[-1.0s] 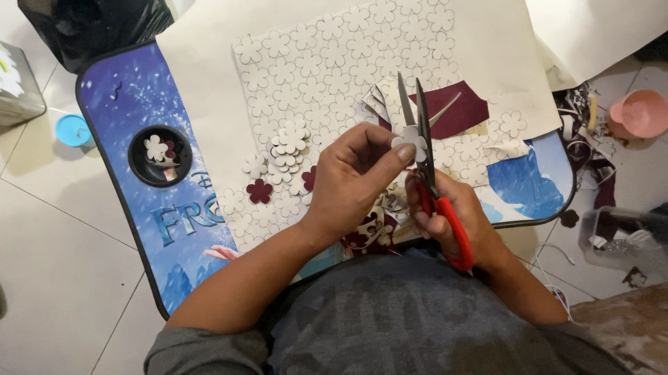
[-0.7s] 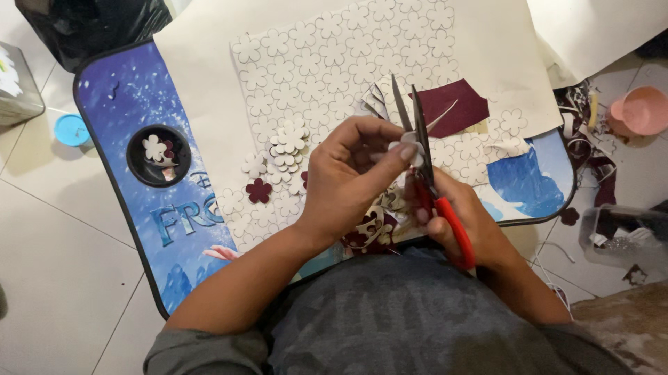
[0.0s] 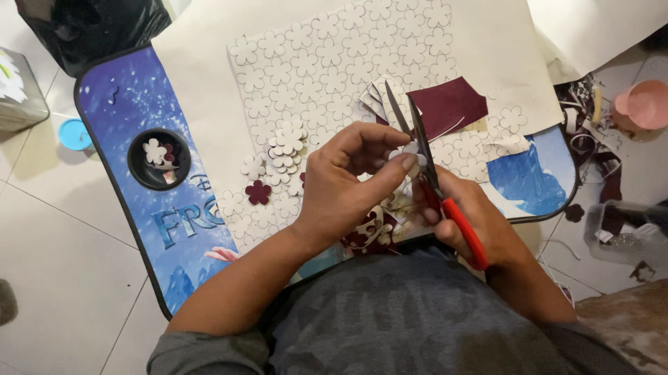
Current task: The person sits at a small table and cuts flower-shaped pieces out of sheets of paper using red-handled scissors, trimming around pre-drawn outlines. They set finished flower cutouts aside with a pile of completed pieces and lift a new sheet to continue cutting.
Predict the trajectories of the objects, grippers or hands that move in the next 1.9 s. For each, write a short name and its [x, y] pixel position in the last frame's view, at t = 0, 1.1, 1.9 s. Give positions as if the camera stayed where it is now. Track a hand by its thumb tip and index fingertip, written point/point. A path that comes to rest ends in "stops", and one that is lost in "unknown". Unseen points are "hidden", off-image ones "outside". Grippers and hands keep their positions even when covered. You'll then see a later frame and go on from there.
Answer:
red-handled scissors: [431, 179] [416, 185] [434, 170]
white paper flower cutout: [408, 159] [377, 156] [311, 91]
left hand: [406, 162]/[404, 144] [375, 151]/[371, 136] [390, 162]/[388, 132]
right hand: [451, 230]/[409, 191] [432, 235]/[421, 220] [422, 212]/[422, 194]

